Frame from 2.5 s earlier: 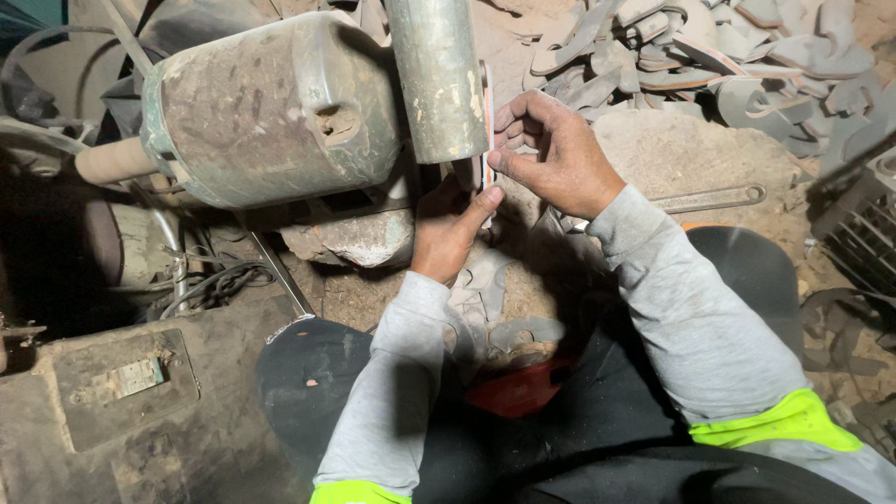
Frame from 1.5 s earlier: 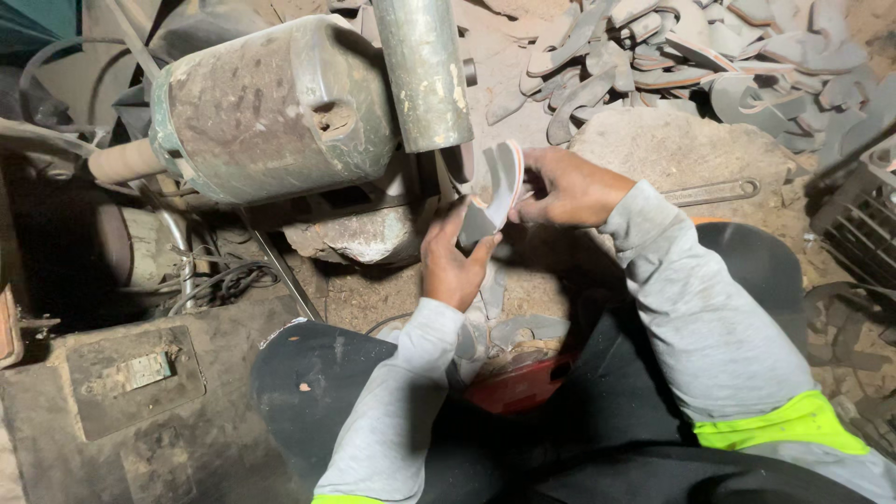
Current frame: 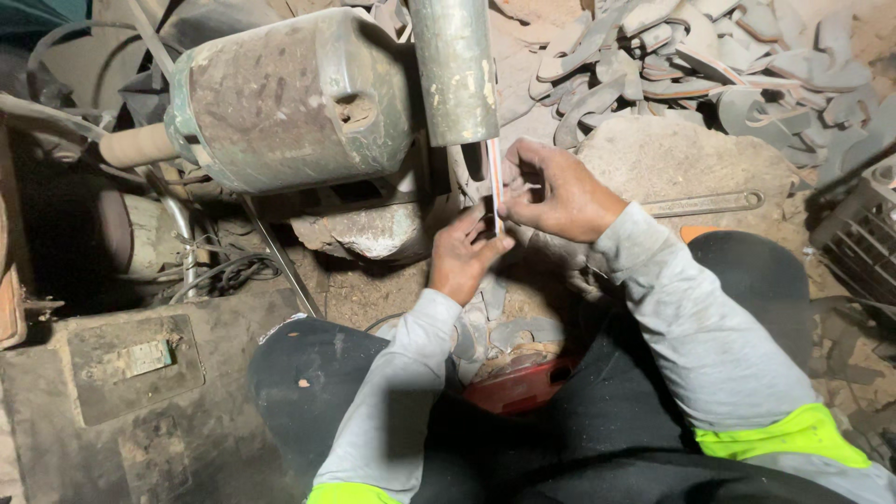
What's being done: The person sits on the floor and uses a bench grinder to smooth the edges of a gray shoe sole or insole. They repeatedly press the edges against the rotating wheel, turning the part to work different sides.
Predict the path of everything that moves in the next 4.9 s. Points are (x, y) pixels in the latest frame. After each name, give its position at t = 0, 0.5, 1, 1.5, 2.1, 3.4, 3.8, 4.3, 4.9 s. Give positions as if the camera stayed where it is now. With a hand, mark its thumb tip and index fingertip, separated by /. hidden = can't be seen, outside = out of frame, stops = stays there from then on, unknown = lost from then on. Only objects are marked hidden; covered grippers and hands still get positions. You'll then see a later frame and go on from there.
curved gray sole piece with white face and orange-striped edge: (496, 182) (493, 180) (508, 189) (516, 198) (499, 158) (497, 195) (527, 196) (531, 193) (496, 157)
left hand: (511, 241)/(489, 197) (509, 239)/(488, 195) (508, 245)/(487, 198) (513, 244)/(483, 205) (512, 205)/(503, 178) (519, 250)/(505, 207) (516, 248)/(494, 206) (540, 244)/(515, 202) (500, 205)/(500, 176)
right hand: (506, 208)/(507, 183) (504, 197)/(508, 175) (519, 216)/(513, 191) (533, 204)/(519, 182) (505, 165)/(508, 138) (508, 209)/(510, 183) (545, 205)/(527, 167) (555, 151)/(574, 154) (502, 157)/(506, 135)

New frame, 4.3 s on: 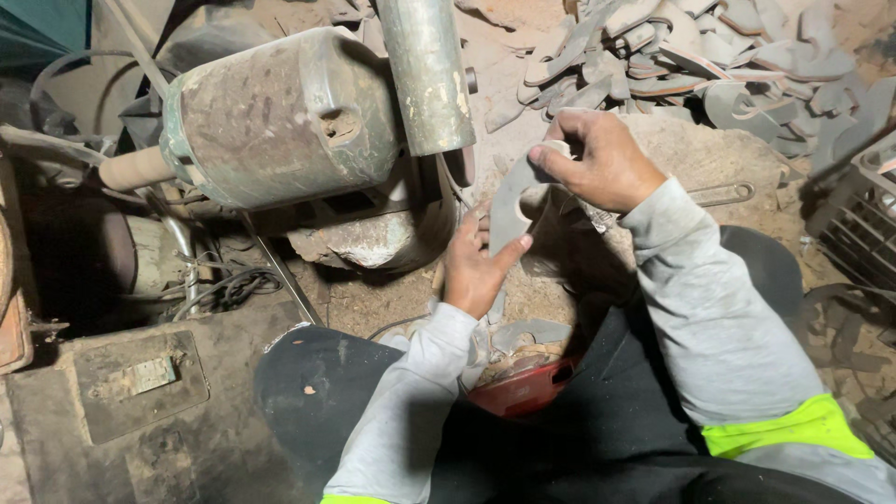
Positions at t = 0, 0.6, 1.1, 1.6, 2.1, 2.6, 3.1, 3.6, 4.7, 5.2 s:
curved gray sole piece with white face and orange-striped edge: (512, 196) (475, 163) (483, 165) (468, 172) (479, 162) (475, 200) (481, 167) (485, 210) (479, 201) (476, 178)
left hand: (524, 245)/(499, 206) (482, 209)/(482, 181) (493, 221)/(489, 204) (473, 210)/(470, 179) (483, 214)/(483, 198) (485, 235)/(485, 209) (492, 219)/(487, 193) (497, 259)/(475, 227) (493, 237)/(493, 211) (484, 220)/(482, 188)
right hand: (532, 155)/(552, 156) (481, 163)/(483, 142) (488, 180)/(487, 152) (471, 166)/(477, 142) (479, 168)/(481, 138) (476, 194)/(480, 175) (485, 170)/(492, 146) (492, 223)/(491, 199) (477, 188)/(485, 176) (478, 165)/(486, 149)

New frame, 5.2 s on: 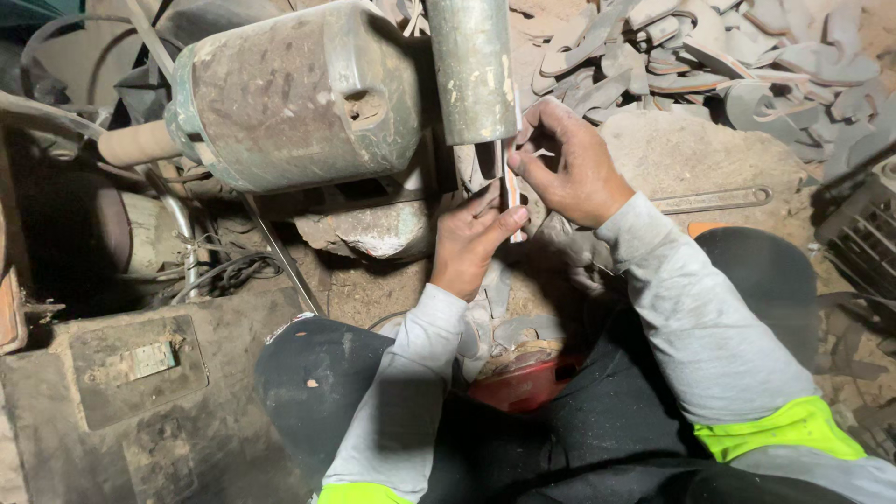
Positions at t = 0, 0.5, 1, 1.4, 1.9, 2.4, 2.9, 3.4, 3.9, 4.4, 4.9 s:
curved gray sole piece with white face and orange-striped edge: (511, 171) (509, 208) (512, 165) (502, 182) (503, 218) (524, 231) (536, 257) (414, 303) (444, 317) (215, 468) hidden
curved gray sole piece with orange-striped edge: (528, 325) (528, 325) (528, 325) (528, 325) (528, 325) (528, 325) (528, 325) (528, 325) (528, 325) (524, 292) (520, 255)
left hand: (518, 216)/(514, 182) (522, 252)/(518, 227) (521, 219)/(510, 180) (506, 216)/(506, 185) (496, 266)/(463, 240) (491, 263)/(472, 247) (499, 266)/(479, 235) (402, 315)/(431, 295) (382, 309)/(450, 314) (243, 463)/(239, 463) (318, 467)/(313, 462)
right hand: (516, 158)/(525, 141) (512, 206)/(515, 187) (517, 168)/(518, 147) (507, 162)/(516, 150) (542, 244)/(534, 220) (554, 246)/(542, 220) (570, 244)/(546, 225) (540, 265)/(537, 248) (504, 299)/(499, 249) (514, 301)/(518, 286) (507, 313)/(508, 312)

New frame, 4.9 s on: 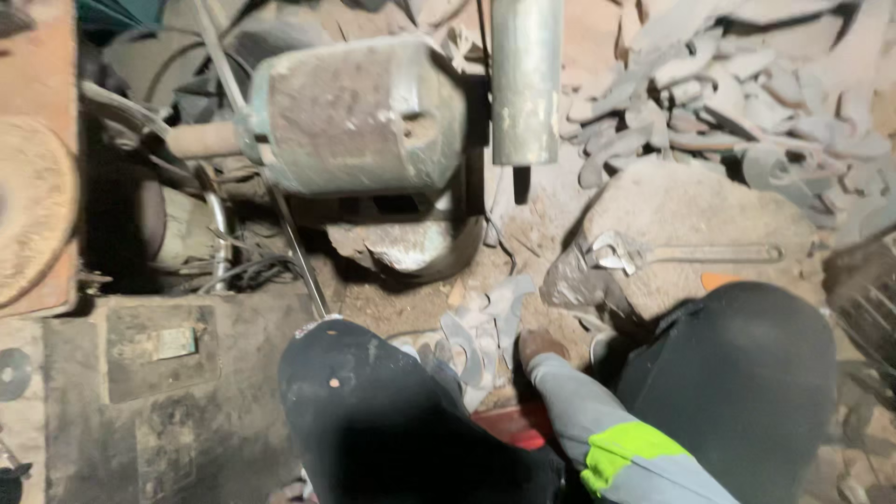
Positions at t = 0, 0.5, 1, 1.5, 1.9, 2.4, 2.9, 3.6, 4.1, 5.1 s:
curved gray sole piece with orange-striped edge: (536, 288) (534, 247) (566, 179) (562, 165) (564, 193) (559, 174) (577, 217) (549, 214) (558, 219) (624, 155)
left hand: (319, 468)/(314, 463) (550, 341)/(546, 307) (642, 248)/(633, 259) (614, 240)/(622, 247) (623, 270)/(604, 278) (613, 249)/(615, 257) (597, 259)/(604, 253) (580, 258)/(566, 242) (598, 253)/(603, 253) (658, 213)/(668, 189)
right hand: (521, 335)/(521, 335) (542, 267)/(545, 253) (596, 186)/(601, 152) (581, 162)/(594, 129) (573, 203)/(588, 172) (574, 178)/(581, 139) (606, 197)/(610, 172) (590, 219)/(586, 177) (605, 185)/(611, 172) (575, 143)/(586, 134)

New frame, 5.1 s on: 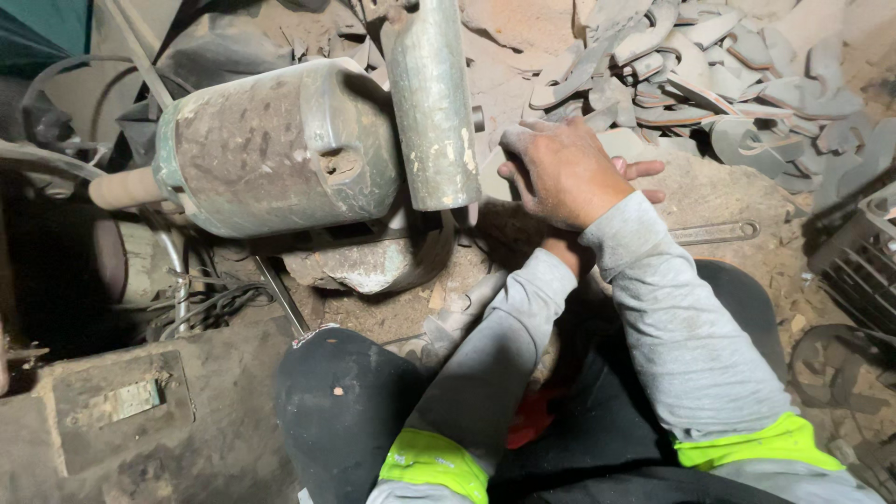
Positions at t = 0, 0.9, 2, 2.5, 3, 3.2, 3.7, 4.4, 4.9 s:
curved gray sole piece with orange-striped edge: (581, 151) (494, 167) (519, 216) (503, 196) (496, 170) (495, 182) (524, 253) (492, 208) (491, 194)
left hand: (611, 223)/(619, 197) (512, 219)/(520, 217) (520, 269)/(502, 240) (545, 254)/(553, 252) (522, 215)/(531, 218) (536, 233)/(544, 240) (568, 289)/(557, 283) (512, 263)/(495, 243) (504, 252)/(455, 218)
right hand: (506, 168)/(517, 156) (500, 141)/(518, 137) (536, 198)/(539, 184) (507, 189)/(524, 149) (497, 149)/(514, 115) (495, 168)/(508, 132) (532, 246)/(504, 218) (505, 231)/(506, 195) (503, 204)/(506, 176)

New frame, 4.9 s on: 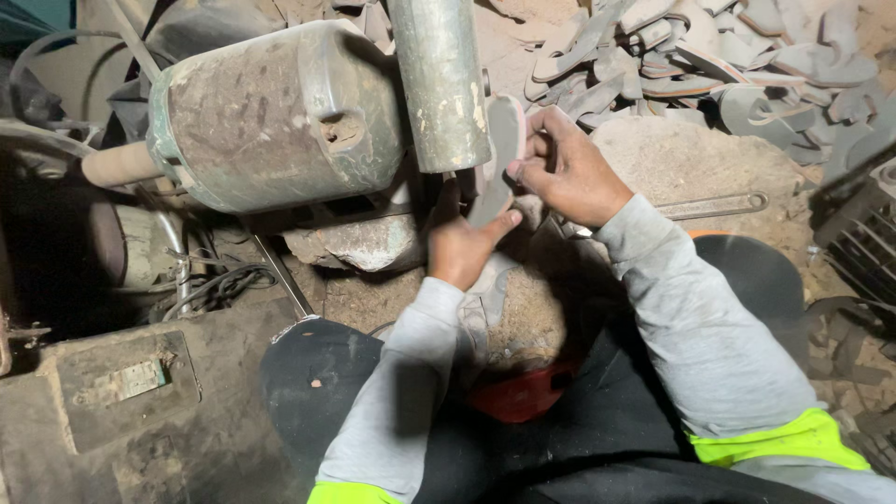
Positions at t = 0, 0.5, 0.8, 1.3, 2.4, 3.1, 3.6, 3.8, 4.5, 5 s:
curved gray sole piece with orange-striped edge: (498, 161) (533, 236) (543, 201) (513, 182) (518, 185) (537, 206) (531, 176) (525, 172) (513, 158) (529, 185)
left hand: (511, 222)/(460, 189) (528, 229)/(528, 258) (529, 231)/(517, 240) (520, 225)/(535, 235) (529, 232)/(541, 242) (559, 249)/(570, 253) (598, 218)/(599, 224) (595, 214)/(600, 207) (551, 203)/(562, 211) (514, 224)/(487, 195)
right hand: (511, 169)/(515, 140) (542, 258)/(516, 223) (538, 184)/(545, 168) (505, 159)/(507, 147) (507, 159)/(514, 150) (518, 179)/(525, 168) (518, 160)/(515, 143) (515, 155)/(513, 140) (498, 122)/(500, 108) (538, 168)/(537, 156)

